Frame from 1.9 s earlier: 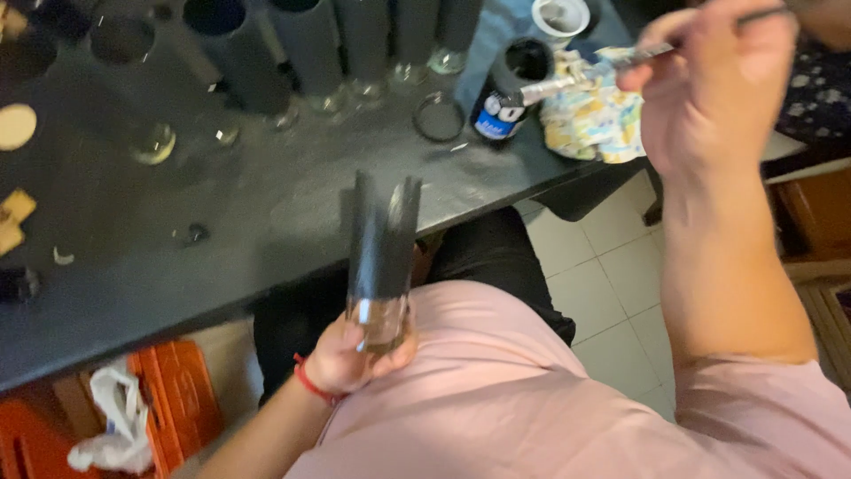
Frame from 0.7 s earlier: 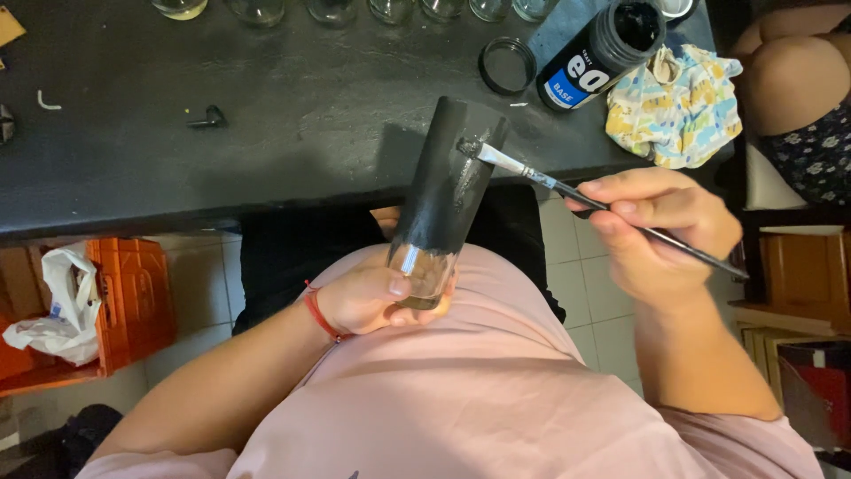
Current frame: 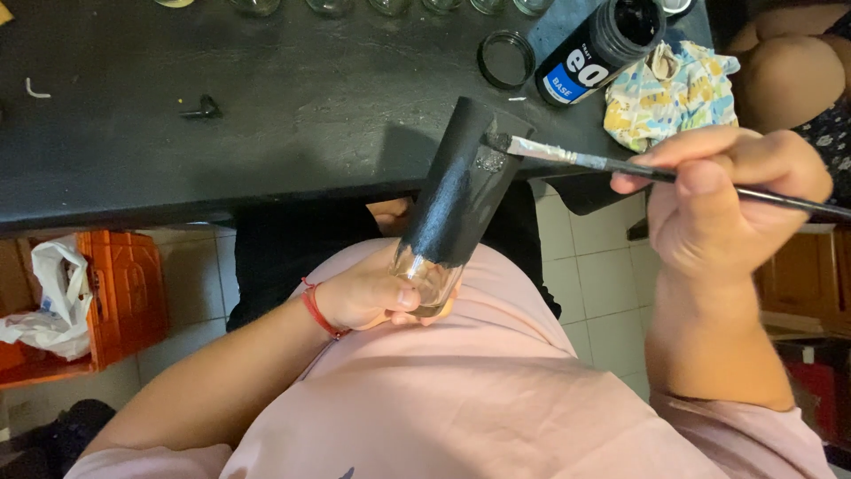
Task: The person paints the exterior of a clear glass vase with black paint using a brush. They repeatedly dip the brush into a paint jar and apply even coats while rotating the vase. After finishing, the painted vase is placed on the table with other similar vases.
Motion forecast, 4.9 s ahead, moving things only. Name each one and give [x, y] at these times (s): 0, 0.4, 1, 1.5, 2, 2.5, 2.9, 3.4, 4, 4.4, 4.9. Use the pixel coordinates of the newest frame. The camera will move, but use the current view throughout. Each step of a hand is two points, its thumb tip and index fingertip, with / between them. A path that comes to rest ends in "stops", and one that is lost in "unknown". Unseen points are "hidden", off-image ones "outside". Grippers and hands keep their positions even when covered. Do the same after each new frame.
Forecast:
black-painted glass vase: [461, 205] [461, 210] [462, 208] [464, 210] [459, 201] [464, 208] [462, 213] [451, 223] [454, 226] [459, 237] [464, 233]
black-handled paintbrush: [672, 178] [652, 165] [671, 259] [679, 253] [653, 276] [628, 327] [686, 252] [681, 272] [700, 291] [724, 316] [734, 320]
left hand: [421, 304]/[443, 297] [424, 314]/[453, 295] [428, 313]/[438, 297] [431, 311]/[439, 299] [408, 298]/[424, 297] [427, 304]/[417, 301] [423, 310]/[435, 301] [377, 291]/[438, 296] [370, 283]/[446, 284] [375, 290]/[447, 287] [391, 296]/[445, 302]
right hand: [693, 164]/[703, 185] [696, 145]/[695, 181] [658, 291]/[661, 258] [650, 295]/[681, 298] [644, 286]/[637, 244] [607, 321]/[610, 308] [653, 270]/[695, 287] [666, 282]/[713, 298] [694, 298]/[751, 324] [702, 318]/[748, 325] [717, 318]/[783, 341]

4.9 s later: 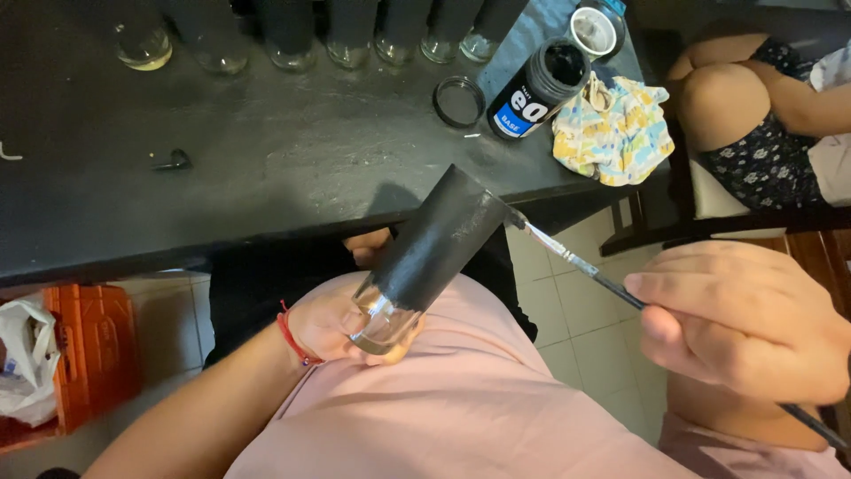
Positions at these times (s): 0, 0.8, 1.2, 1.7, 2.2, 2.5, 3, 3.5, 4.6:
black-painted glass vase: [428, 261] [435, 266] [436, 266] [446, 270] [452, 270] [455, 272] [451, 271] [449, 252] [443, 237]
black-handled paintbrush: [662, 319] [647, 312] [663, 311] [659, 317] [674, 316] [667, 312] [674, 313] [640, 314] [602, 272]
left hand: [361, 325]/[417, 328] [404, 358]/[418, 335] [413, 358]/[406, 334] [416, 360]/[413, 334] [421, 358]/[412, 331] [422, 358]/[417, 333] [422, 356]/[414, 328] [421, 342]/[406, 321] [423, 327]/[405, 322]
right hand: [648, 319]/[703, 334] [629, 298]/[692, 333] [659, 307]/[716, 324] [646, 303]/[683, 313] [671, 303]/[705, 320] [657, 299]/[685, 304] [678, 306]/[672, 290] [612, 336]/[652, 341] [580, 273]/[625, 303]

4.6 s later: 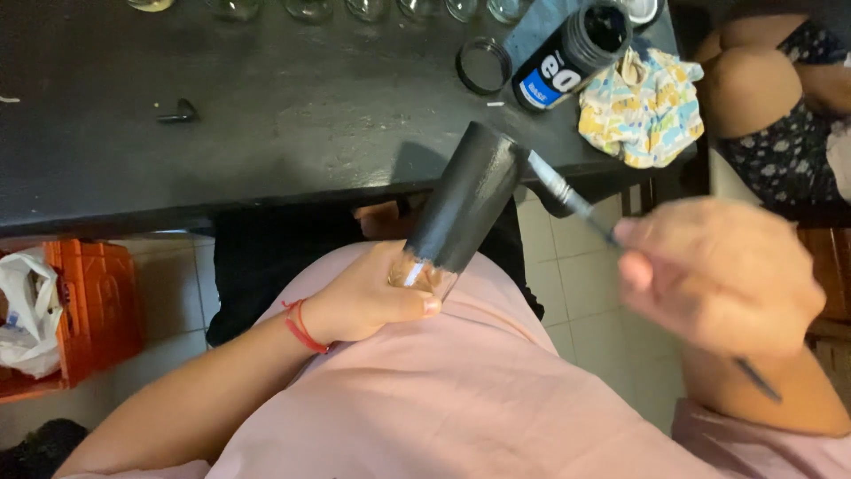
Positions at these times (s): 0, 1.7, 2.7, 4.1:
black-painted glass vase: [460, 213] [445, 144] [104, 111] [15, 37]
black-handled paintbrush: [638, 259] [714, 297] [581, 271] [603, 289]
left hand: [434, 306]/[416, 299] [424, 262]/[402, 222] [283, 265]/[284, 144] [148, 98]/[94, 91]
right hand: [615, 260]/[660, 294] [744, 390]/[752, 338] [610, 310]/[616, 286] [623, 320]/[612, 305]

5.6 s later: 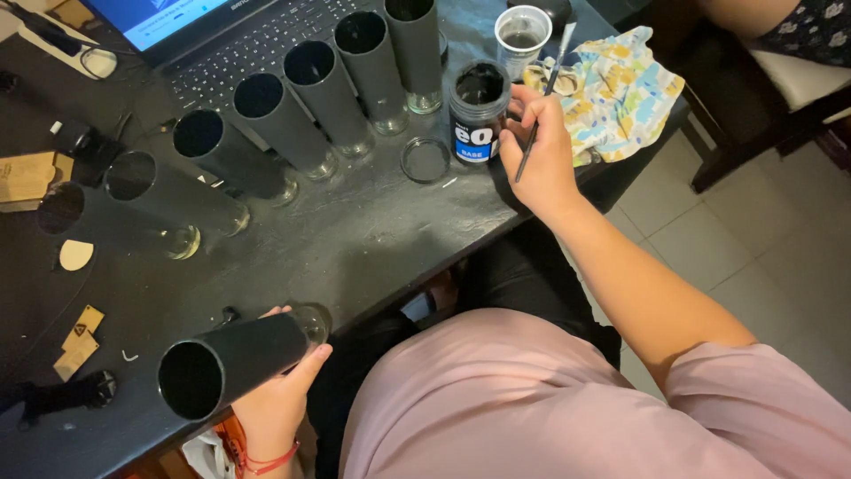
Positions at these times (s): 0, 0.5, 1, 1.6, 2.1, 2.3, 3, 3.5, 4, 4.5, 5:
black-painted glass vase: [246, 358] [256, 371] [411, 261] [504, 133] [501, 133] [502, 123] [481, 51] [466, 36] [464, 33] [467, 58] [467, 58]
black-handled paintbrush: [544, 101] [494, 124] [575, 172] [648, 204] [651, 205] [656, 206] [677, 216] [679, 222] [678, 225] [664, 235] [664, 245]
black paint jar with blue label: [477, 114] [425, 124] [412, 131] [412, 131] [412, 131] [412, 131] [412, 131] [412, 131] [412, 131] [412, 131] [494, 102]
left hand: [325, 346]/[287, 315] [335, 358]/[302, 321] [461, 284]/[422, 248] [524, 188]/[481, 150] [533, 261]/[514, 205] [552, 245]/[510, 180] [554, 160]/[494, 110] [529, 128]/[481, 95] [529, 118]/[478, 83] [405, 201]/[368, 169] [507, 145]/[475, 130]
right hand: [509, 134]/[525, 128] [462, 161]/[482, 154] [527, 209]/[555, 212] [606, 232]/[624, 241] [606, 235]/[624, 242] [607, 238]/[624, 245] [630, 245]/[645, 249] [636, 251]/[649, 254] [637, 255]/[649, 254] [617, 266]/[634, 266] [617, 279]/[633, 279]

